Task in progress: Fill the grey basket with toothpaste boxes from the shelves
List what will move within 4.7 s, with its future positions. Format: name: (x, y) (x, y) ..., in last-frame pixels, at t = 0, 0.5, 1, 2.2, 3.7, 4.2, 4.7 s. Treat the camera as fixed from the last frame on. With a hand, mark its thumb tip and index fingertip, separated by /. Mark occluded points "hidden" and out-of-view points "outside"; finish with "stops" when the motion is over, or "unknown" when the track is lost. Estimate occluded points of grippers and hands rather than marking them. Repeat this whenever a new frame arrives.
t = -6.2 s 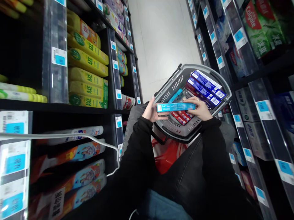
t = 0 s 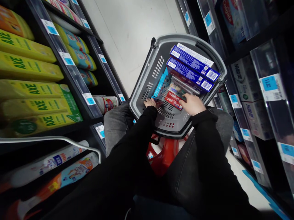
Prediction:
grey shopping basket: (177, 86) (175, 77) (176, 77) (178, 86) (175, 76) (174, 75) (178, 84)
red toothpaste box: (173, 102) (174, 102) (175, 103) (162, 106) hidden hidden hidden
red toothpaste box: (175, 97) (175, 97) (175, 97) (175, 97) hidden (177, 99) (167, 106)
left hand: (159, 106)/(152, 100) (173, 102)/(167, 95) (172, 103)/(165, 97) (164, 106)/(164, 103) unknown
right hand: (180, 100)/(182, 97) (176, 102)/(178, 100) (176, 102)/(178, 101) (177, 101)/(180, 99) (178, 105)/(180, 102) (176, 107)/(177, 104) (177, 104)/(179, 102)

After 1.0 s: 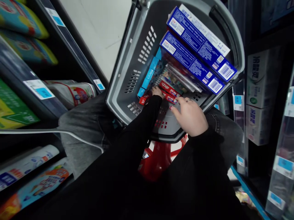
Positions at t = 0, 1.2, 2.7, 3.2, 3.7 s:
grey shopping basket: (175, 68) (176, 83) (174, 68) (172, 65) (177, 80)
red toothpaste box: (168, 97) (153, 101) hidden hidden hidden
red toothpaste box: (170, 90) (170, 90) hidden (171, 93) (160, 105)
left hand: (165, 96)/(157, 88) (156, 101)/(155, 96) unknown
right hand: (173, 106)/(175, 102) (174, 104)/(178, 99) (175, 110)/(177, 104) (172, 112)/(174, 106) (174, 109)/(176, 104)

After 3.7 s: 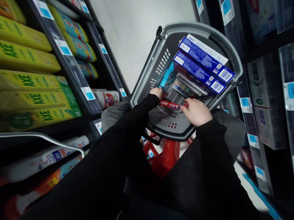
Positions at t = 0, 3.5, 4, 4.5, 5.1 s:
grey shopping basket: (185, 82) (185, 76) stops
red toothpaste box: (170, 105) (185, 105) stops
left hand: (164, 96)/(160, 90) (166, 102)/(166, 100) unknown

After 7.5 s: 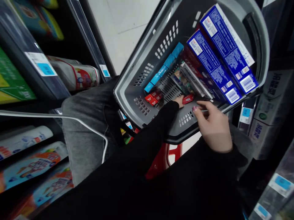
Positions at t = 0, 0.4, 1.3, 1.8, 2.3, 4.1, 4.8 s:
grey shopping basket: (192, 67) (194, 71) (193, 84) stops
red toothpaste box: hidden (183, 104) (163, 95) (166, 96) (163, 91) (158, 89) (160, 86)
right hand: (197, 107)/(195, 105) (192, 110)/(191, 105) (188, 110)/(191, 104) stops

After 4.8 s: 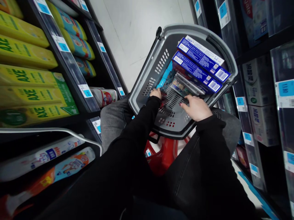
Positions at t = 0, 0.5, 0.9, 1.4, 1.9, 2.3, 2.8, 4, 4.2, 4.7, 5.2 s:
grey shopping basket: (182, 82) (179, 84) (180, 87) (180, 87) (179, 85) (173, 87) (171, 86) (172, 86) stops
red toothpaste box: hidden hidden hidden hidden (176, 112) (169, 116) hidden (169, 101) (165, 103) (123, 110) hidden
red toothpaste box: (162, 93) (163, 91) (165, 85) (165, 85) (165, 85) (165, 85) (165, 85) (165, 85) (165, 85) hidden hidden
dark blue toothpaste box: (197, 71) (197, 71) (197, 71) (195, 71) (197, 73) (197, 73) (197, 73) (197, 73) (197, 73) (154, 77) (128, 83)
right hand: (182, 103)/(184, 99) (184, 98)/(187, 96) (202, 89)/(215, 82) (197, 87)/(209, 81) (179, 111)/(177, 108) (174, 118)/(174, 118) (162, 109)/(159, 107) (172, 104)/(178, 98) (169, 106)/(175, 99) (155, 60)/(160, 71) unknown

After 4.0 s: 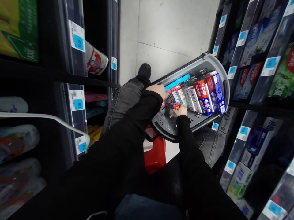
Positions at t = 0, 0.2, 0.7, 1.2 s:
red toothpaste box: (174, 106) (173, 107) (161, 103) hidden
dark blue toothpaste box: (205, 98) (205, 98) (177, 82) (154, 72)
left hand: (166, 94)/(162, 91) (167, 103)/(167, 93) (181, 99)/(186, 88) (160, 82)/(170, 78)
right hand: (173, 110)/(179, 107) (173, 110)/(179, 107) (203, 78)/(194, 85) unknown

